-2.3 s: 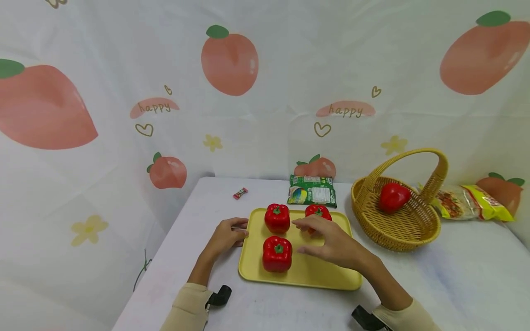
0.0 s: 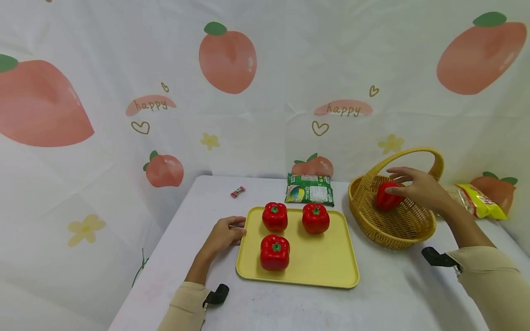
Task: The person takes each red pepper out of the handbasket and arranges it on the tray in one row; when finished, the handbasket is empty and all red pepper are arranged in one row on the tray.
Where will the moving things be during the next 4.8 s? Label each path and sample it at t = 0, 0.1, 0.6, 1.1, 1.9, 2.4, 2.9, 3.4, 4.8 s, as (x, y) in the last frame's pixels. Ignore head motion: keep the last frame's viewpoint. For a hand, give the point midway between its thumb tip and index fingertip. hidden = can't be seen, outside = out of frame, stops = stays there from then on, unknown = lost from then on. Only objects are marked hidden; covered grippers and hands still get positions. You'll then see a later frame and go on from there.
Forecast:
red bell pepper: (389, 196) (389, 196) (388, 196) (388, 198) (383, 202) (382, 202) (382, 204) (386, 203) (375, 233)
right hand: (385, 181) (385, 181) (386, 182) (384, 185) (382, 192) (384, 195) (382, 199) (386, 199) (375, 230)

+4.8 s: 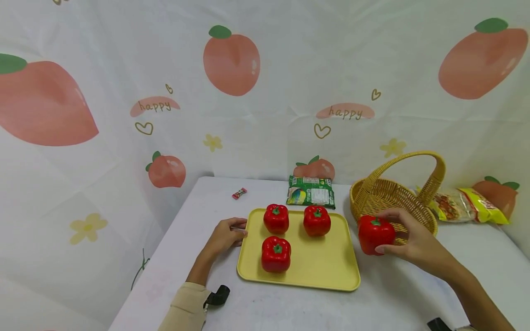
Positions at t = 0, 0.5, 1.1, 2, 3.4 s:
red bell pepper: (376, 235) (348, 247) (329, 254) (327, 256) (325, 258)
right hand: (376, 233) (342, 247) (324, 259) stops

